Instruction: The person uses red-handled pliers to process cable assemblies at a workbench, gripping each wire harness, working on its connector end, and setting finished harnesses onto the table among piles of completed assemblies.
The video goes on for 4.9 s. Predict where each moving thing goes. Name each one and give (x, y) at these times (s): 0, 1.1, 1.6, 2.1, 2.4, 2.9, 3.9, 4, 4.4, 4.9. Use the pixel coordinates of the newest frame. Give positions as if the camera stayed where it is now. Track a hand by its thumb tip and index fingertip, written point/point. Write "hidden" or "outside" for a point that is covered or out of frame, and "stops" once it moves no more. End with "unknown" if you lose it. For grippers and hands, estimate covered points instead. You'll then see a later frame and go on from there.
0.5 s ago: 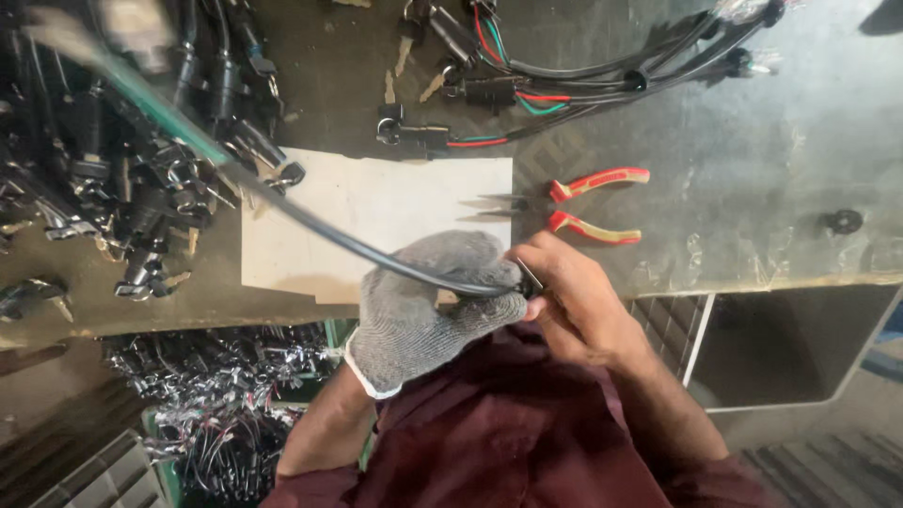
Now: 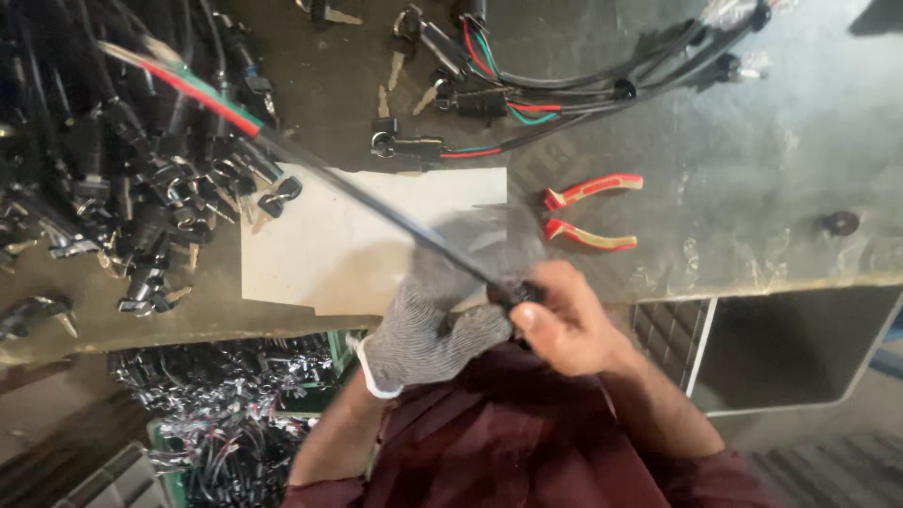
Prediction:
red-handled needle-nose pliers: (556, 214) (556, 214) (565, 249) (556, 260) (542, 263) (551, 275) (534, 268) (534, 260) (566, 196) (566, 196)
black ignition switch wire harness: (384, 212) (382, 139) (564, 188) (537, 222) (517, 167) (579, 159) (598, 183) (588, 163) (82, 25) outside
black ignition switch wire harness: (564, 107) (564, 107) (564, 107) (564, 107) (564, 107) (564, 107) (564, 107) (564, 107) (595, 93) (576, 168)
left hand: (509, 323)/(510, 263) (438, 255)/(455, 224) (498, 296)/(511, 240) (515, 342)/(504, 235) (518, 310)/(466, 227) (495, 290)/(481, 244) (499, 308)/(483, 233) (489, 287)/(470, 208) (353, 215)/(257, 140) (505, 269)/(518, 236)
right hand: (515, 304)/(494, 292) (514, 261)/(557, 180) (551, 252)/(545, 222) (520, 253)/(542, 226) (526, 266)/(540, 231) (548, 274)/(559, 258) (520, 277)/(527, 246) (527, 257)/(532, 233) (543, 144)/(550, 92) (556, 222)/(580, 195)

